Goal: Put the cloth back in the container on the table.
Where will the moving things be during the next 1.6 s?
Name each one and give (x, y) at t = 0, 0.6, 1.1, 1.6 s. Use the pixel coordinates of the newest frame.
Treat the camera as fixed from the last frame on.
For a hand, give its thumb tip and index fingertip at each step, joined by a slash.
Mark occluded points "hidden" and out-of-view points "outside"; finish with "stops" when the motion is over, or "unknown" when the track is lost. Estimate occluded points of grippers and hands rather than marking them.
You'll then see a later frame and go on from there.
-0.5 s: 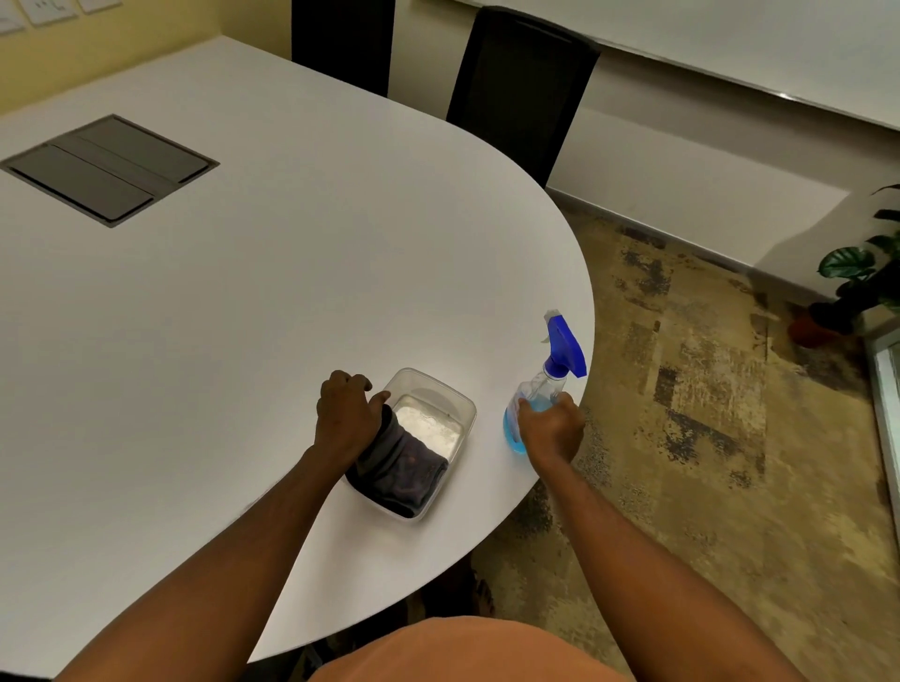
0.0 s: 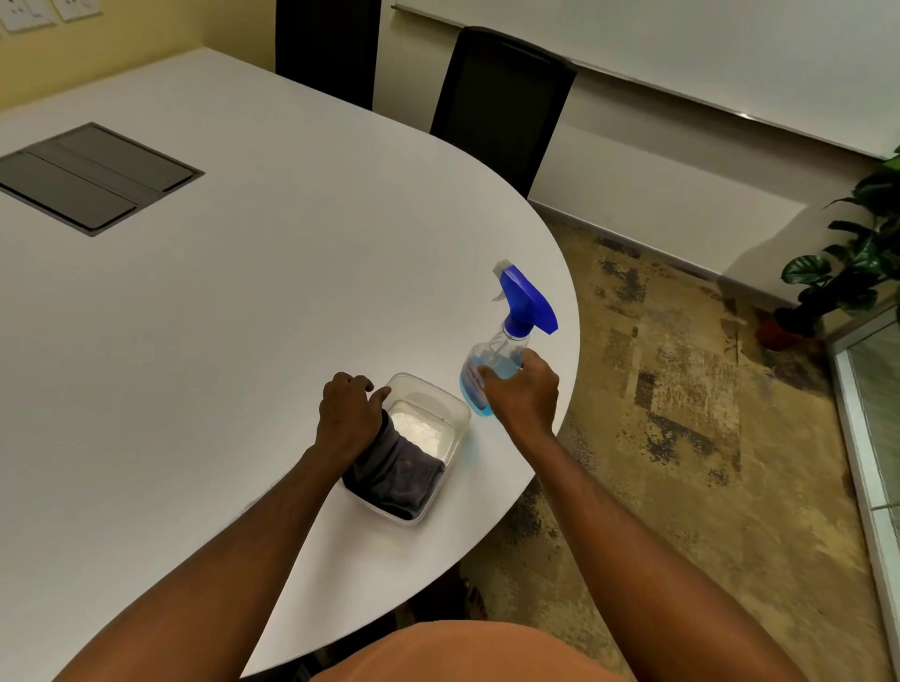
spray bottle with blue nozzle: (501, 352) (440, 362) (429, 388) (427, 394)
left hand: (383, 389)/(367, 389) (358, 384)/(349, 385) (350, 392)/(342, 393) (353, 400)/(345, 399)
right hand: (482, 365)/(509, 354) (420, 375)/(447, 364) (415, 404)/(437, 384) (412, 410)/(435, 395)

